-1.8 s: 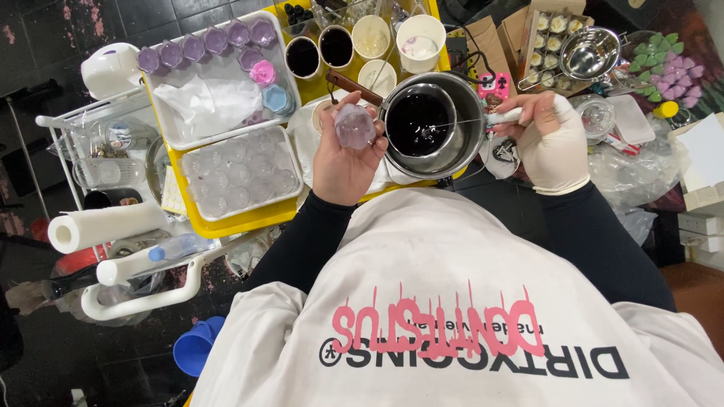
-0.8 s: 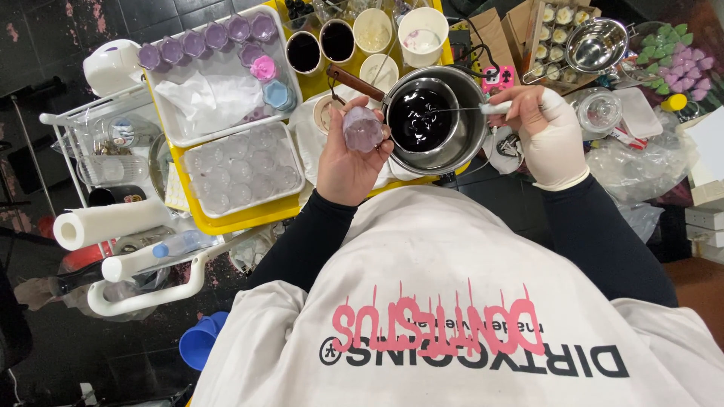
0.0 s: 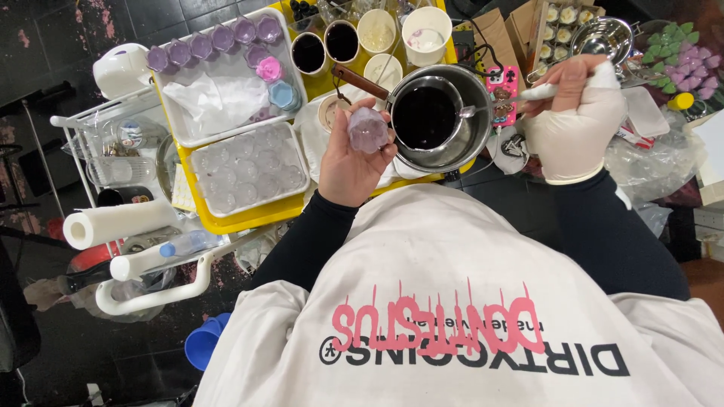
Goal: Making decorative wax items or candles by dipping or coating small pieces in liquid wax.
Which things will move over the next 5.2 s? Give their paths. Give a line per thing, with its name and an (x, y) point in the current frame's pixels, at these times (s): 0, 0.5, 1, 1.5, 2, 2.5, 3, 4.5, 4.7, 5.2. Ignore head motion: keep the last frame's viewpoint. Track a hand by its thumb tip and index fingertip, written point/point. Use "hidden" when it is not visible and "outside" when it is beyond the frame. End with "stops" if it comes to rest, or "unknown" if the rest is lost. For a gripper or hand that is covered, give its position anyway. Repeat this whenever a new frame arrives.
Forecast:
translucent purple flower-shaped wax cup: (368, 130) (393, 120) (414, 120) (408, 124) (409, 129) (411, 129) (412, 132) (404, 122) (411, 118) (426, 118)
white-handled metal spatula: (511, 98) (533, 89) (450, 147) (438, 168) (447, 155) (433, 172) (437, 159) (434, 168) (439, 152) (451, 155)
left hand: (336, 110)/(370, 102) (361, 104)/(386, 91) (381, 100)/(408, 77) (381, 98)/(404, 92) (381, 97)/(407, 99) (385, 96)/(410, 101) (388, 102)/(410, 105) (360, 89)/(405, 96) (366, 86)/(414, 95) (417, 89)/(428, 97)
right hand: (571, 64)/(556, 81) (661, 80)/(609, 92) (479, 207)/(476, 181) (455, 238)/(463, 211) (458, 218)/(471, 190) (449, 236)/(454, 215) (457, 226)/(462, 199) (456, 240)/(464, 210) (456, 219)/(466, 190) (461, 223)/(473, 192)

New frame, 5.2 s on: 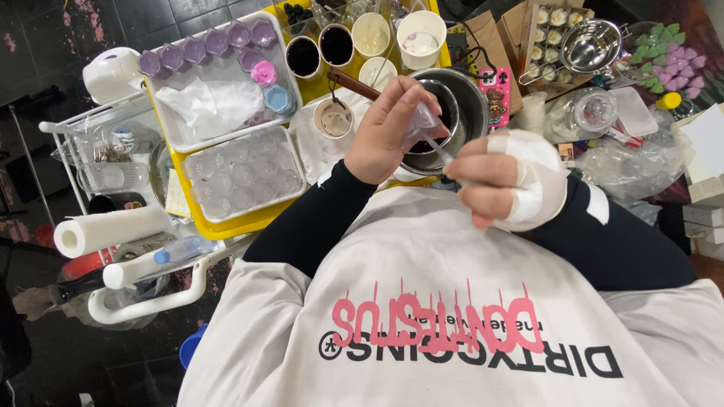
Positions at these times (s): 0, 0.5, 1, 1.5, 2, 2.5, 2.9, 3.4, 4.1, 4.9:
translucent purple flower-shaped wax cup: (420, 119) (419, 115) (422, 115) (386, 107) (368, 132) (357, 127) (359, 129) (365, 134) stops
white-handled metal spatula: (445, 156) (457, 150) (464, 166) (467, 125) (466, 125) (478, 118) (482, 114) (471, 118) (465, 115) (483, 113)
left hand: (410, 91)/(421, 98) (401, 86)/(416, 90) (413, 91)/(417, 99) (360, 74)/(385, 76) (339, 107)/(363, 110) (323, 105)/(356, 103) (326, 107)/(360, 104) (332, 110)/(365, 108) stops
right hand: (456, 223)/(467, 192) (496, 209)/(487, 178) (498, 222)/(493, 193) (492, 129)/(489, 130) (482, 132)/(482, 135) (552, 99)/(527, 120) (557, 96)/(531, 111) (534, 104)/(515, 121) (509, 98)/(499, 117) (563, 90)/(537, 122)

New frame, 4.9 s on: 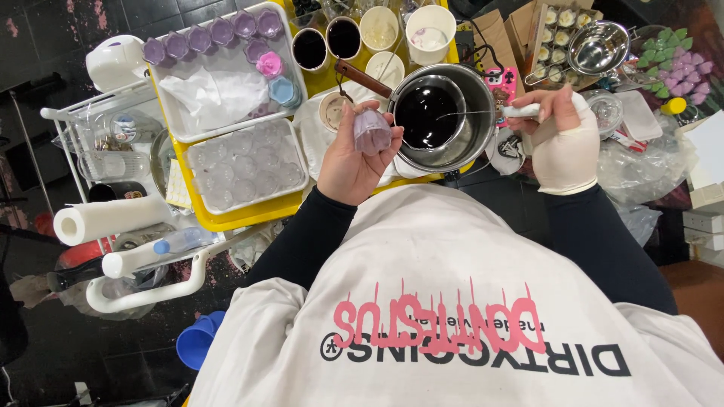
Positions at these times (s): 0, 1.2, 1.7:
translucent purple flower-shaped wax cup: (372, 132) (425, 111) (427, 115)
white-handled metal spatula: (492, 111) (487, 135) (465, 160)
left hand: (342, 106)/(373, 106) (396, 85)/(427, 80) (399, 87)/(430, 86)
right hand: (575, 89)/(546, 121) (541, 173)/(521, 150) (486, 234)/(495, 202)

